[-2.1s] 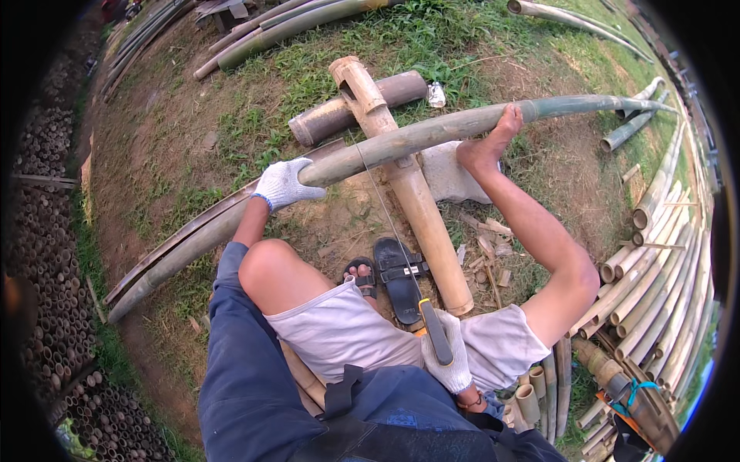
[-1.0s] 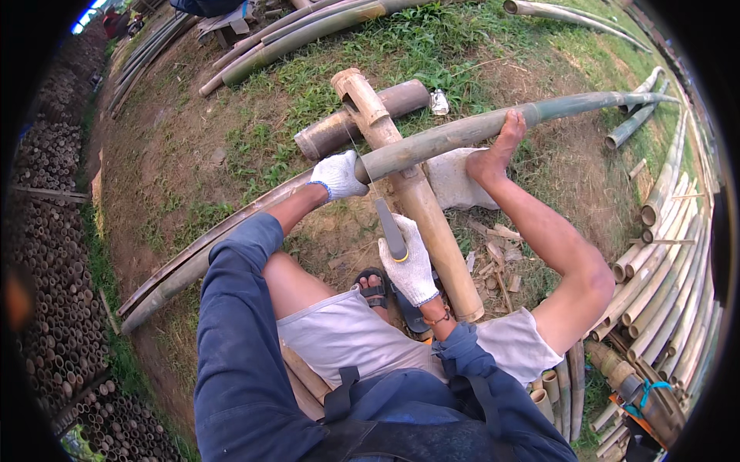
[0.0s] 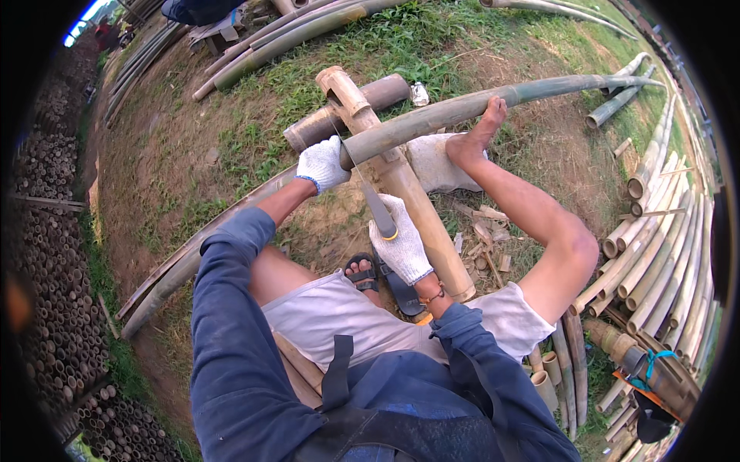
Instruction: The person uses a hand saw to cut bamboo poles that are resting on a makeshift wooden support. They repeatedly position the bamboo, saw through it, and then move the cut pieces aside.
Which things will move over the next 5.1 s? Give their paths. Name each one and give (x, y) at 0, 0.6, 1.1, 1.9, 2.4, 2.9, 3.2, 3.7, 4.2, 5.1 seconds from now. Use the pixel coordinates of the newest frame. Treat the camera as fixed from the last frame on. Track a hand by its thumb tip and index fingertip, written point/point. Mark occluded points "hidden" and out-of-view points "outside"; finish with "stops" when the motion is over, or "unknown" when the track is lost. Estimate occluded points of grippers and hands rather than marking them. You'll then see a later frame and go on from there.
hand saw with yellow and black handle: (365, 187) (362, 181) (368, 206) (372, 214) stops
long green bamboo pole: (439, 115) (469, 109) stops
grey-green bamboo section: hidden (184, 280) (196, 268) (207, 296) (213, 299) (254, 374) (311, 412) (353, 393) (343, 392) (324, 374)
left hand: (348, 172)/(335, 152) (359, 201)/(347, 176) (342, 211)/(344, 182) (191, 217)/(169, 228) (197, 286)/(207, 280) (240, 375)/(244, 360) (306, 439)/(312, 422) (383, 428)/(395, 401) (353, 448)/(364, 443) (292, 392)/(274, 399)
right hand: (373, 225)/(379, 202) (370, 220)/(377, 195) (386, 273)/(381, 252) (376, 219)/(376, 217) (392, 209)/(385, 198) (362, 144)/(359, 154) (256, 207)/(267, 204) (270, 307)/(279, 290) (307, 321)/(286, 312) (376, 223)/(365, 225)

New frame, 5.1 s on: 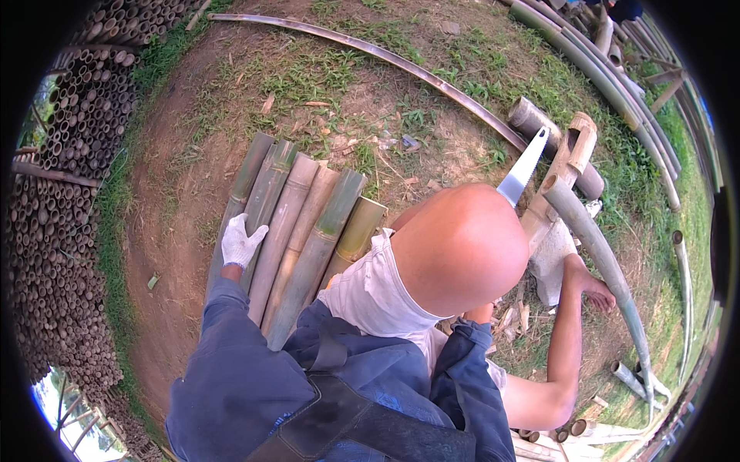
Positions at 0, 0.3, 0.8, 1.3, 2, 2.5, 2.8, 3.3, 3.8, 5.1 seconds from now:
long green bamboo pole: (607, 263) (607, 263) (627, 297) (635, 286) (598, 257) (610, 266) (597, 253) (575, 233) (596, 244) (529, 170)
thin split bamboo strip: (387, 58) (387, 58) (387, 58) (387, 58) (387, 58) (387, 58) (387, 58) (387, 58) (387, 58) (400, 35)
left hand: (264, 227)/(243, 213) (306, 191)/(291, 174) (548, 224)/(578, 200) (532, 176)/(556, 152) (405, 94)/(429, 56) (503, 176)/(533, 158) (439, 132)/(466, 108) (386, 108)/(419, 73) (487, 156)/(509, 134) (461, 77)/(468, 68)
right hand: (484, 222)/(473, 211) (478, 221)/(476, 212) (503, 247)/(502, 240) (499, 246)/(498, 239) (499, 237)/(496, 230) (492, 242)/(490, 236) (499, 252)/(498, 245) (466, 225)/(464, 219) (489, 242)/(486, 236) (521, 248)/(519, 239)

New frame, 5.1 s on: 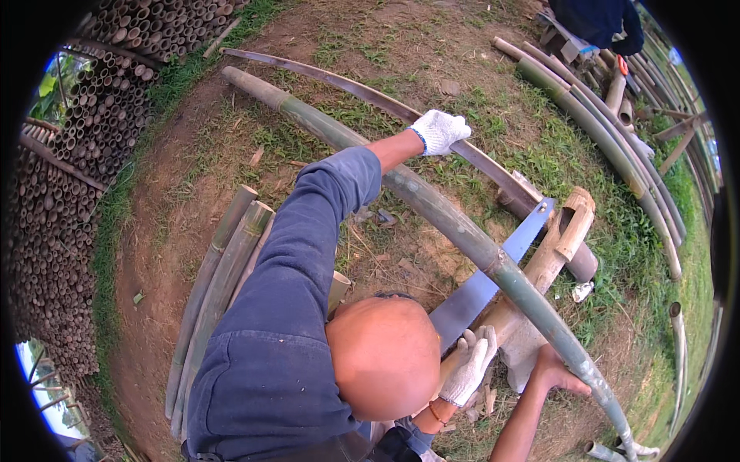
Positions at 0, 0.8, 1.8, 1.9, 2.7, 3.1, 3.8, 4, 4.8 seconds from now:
hand saw with yellow and black handle: (465, 303) (465, 303) (465, 303) (465, 303) (465, 303) (465, 303) (432, 295) (433, 301) (504, 415)
long green bamboo pole: (499, 268) (499, 268) (499, 268) (499, 268) (505, 282) (508, 288) (551, 329) (550, 322) (538, 294)
thin split bamboo strip: (382, 100) (411, 85) (454, 233) (457, 231) (387, 172) (450, 217) (476, 234) (475, 229) (436, 184)
left hand: (450, 146)/(459, 136) (439, 103)/(447, 90) (426, 233)/(423, 200) (432, 230)/(428, 197) (460, 238)/(450, 204) (462, 241)/(466, 211) (497, 285)/(517, 257) (491, 271)/(508, 242) (492, 235)/(488, 210)
right hand: (485, 341)/(487, 329) (488, 330)/(506, 303) (498, 289)/(524, 264) (505, 285)/(530, 261) (519, 291)/(541, 273) (505, 296)/(531, 284) (390, 348)/(396, 346) (387, 360)/(393, 356) outside

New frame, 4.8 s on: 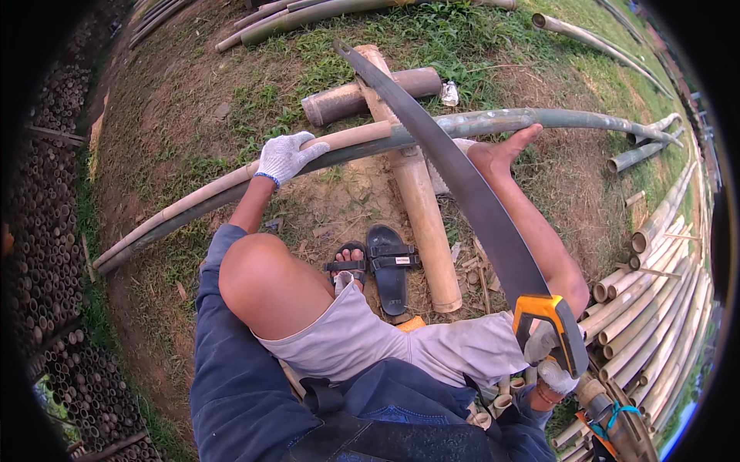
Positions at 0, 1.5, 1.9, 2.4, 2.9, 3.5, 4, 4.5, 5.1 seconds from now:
hand saw with yellow and black handle: (491, 225) (414, 189) (403, 171) (400, 165) (395, 160) (398, 161) (409, 214) (414, 236) (416, 243)
long green bamboo pole: (399, 136) (421, 131) (415, 132) (439, 127) (463, 125) (420, 131) (405, 133) stops
thin split bamboo strip: (237, 177) (241, 168) (231, 166) (210, 180) stops
left hand: (327, 150)/(312, 141) (361, 159)/(338, 140) (344, 133)/(326, 125) (345, 169)/(330, 144) (338, 169)/(324, 146) (343, 164)/(328, 147) stops
right hand: (532, 354)/(545, 325) (408, 272)/(421, 255) (398, 231)/(411, 210) (390, 222)/(409, 196) (378, 226)/(401, 193) (391, 218)/(410, 190) (416, 277)/(429, 249) (421, 310)/(436, 284) (420, 317)/(434, 289)

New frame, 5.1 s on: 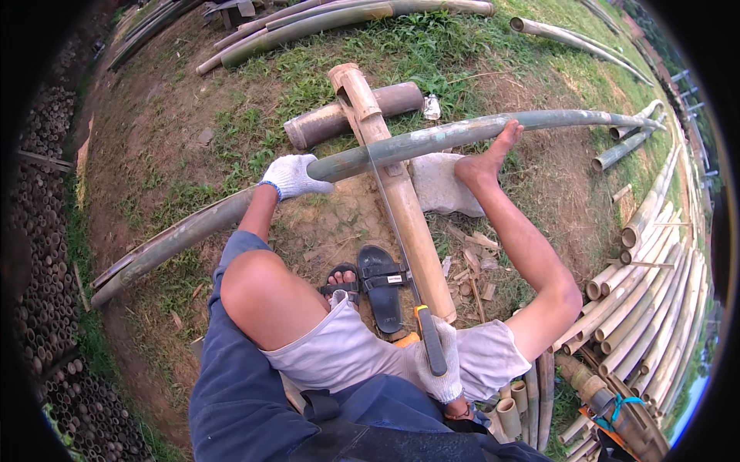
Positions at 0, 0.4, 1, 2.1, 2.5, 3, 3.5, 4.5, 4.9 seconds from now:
hand saw with yellow and black handle: (407, 266) (390, 213) (394, 222) (398, 257) (377, 193) (387, 225) (407, 277) (379, 210) (371, 190)
left hand: (331, 189)/(315, 171) (331, 197)/(318, 177) (332, 196)/(317, 174) (323, 201)/(308, 182) (325, 201)/(308, 178) (324, 200)/(307, 175) (322, 200)/(306, 171) (351, 188)/(337, 163) (350, 187)/(339, 163)
right hand: (416, 335)/(428, 308) (401, 278)/(413, 251) (404, 286)/(416, 260) (410, 327)/(422, 298) (385, 247)/(395, 222) (401, 280)/(410, 253) (419, 344)/(428, 315) (390, 271)/(399, 245) (383, 243)/(391, 220)

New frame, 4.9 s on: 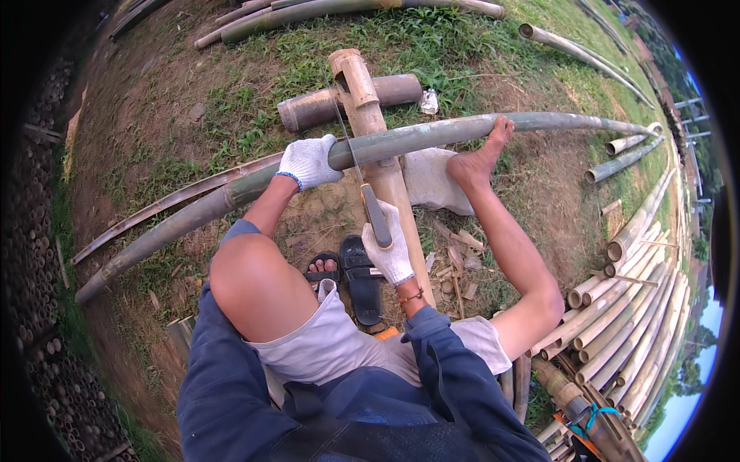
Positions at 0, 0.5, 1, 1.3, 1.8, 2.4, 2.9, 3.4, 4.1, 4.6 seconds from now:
hand saw with yellow and black handle: (361, 179) (380, 236) (352, 204) (346, 199) stops
long green bamboo pole: (387, 143) (391, 145) (492, 111) stops
green and brown bamboo section: hidden hidden (203, 232) (199, 257) (307, 264) (314, 251) (229, 311) (222, 418) (261, 418) (225, 342)
left hand: (340, 174)/(330, 149) (339, 175)/(330, 149) (326, 208)/(317, 180) (331, 242)/(328, 207) (254, 234)/(226, 214) (169, 252)/(162, 270) (172, 322)/(184, 309) (220, 452)/(227, 441) (284, 434)/(282, 451) (255, 255)/(235, 242)
right hand: (369, 234)/(379, 211) (388, 296)/(399, 270) (360, 269)/(370, 245) (345, 272)/(353, 244) (333, 247)/(345, 233) (391, 223)/(400, 214) (422, 176)/(420, 179) (238, 209)/(242, 206) (229, 299)/(218, 292) (331, 226)/(327, 218)

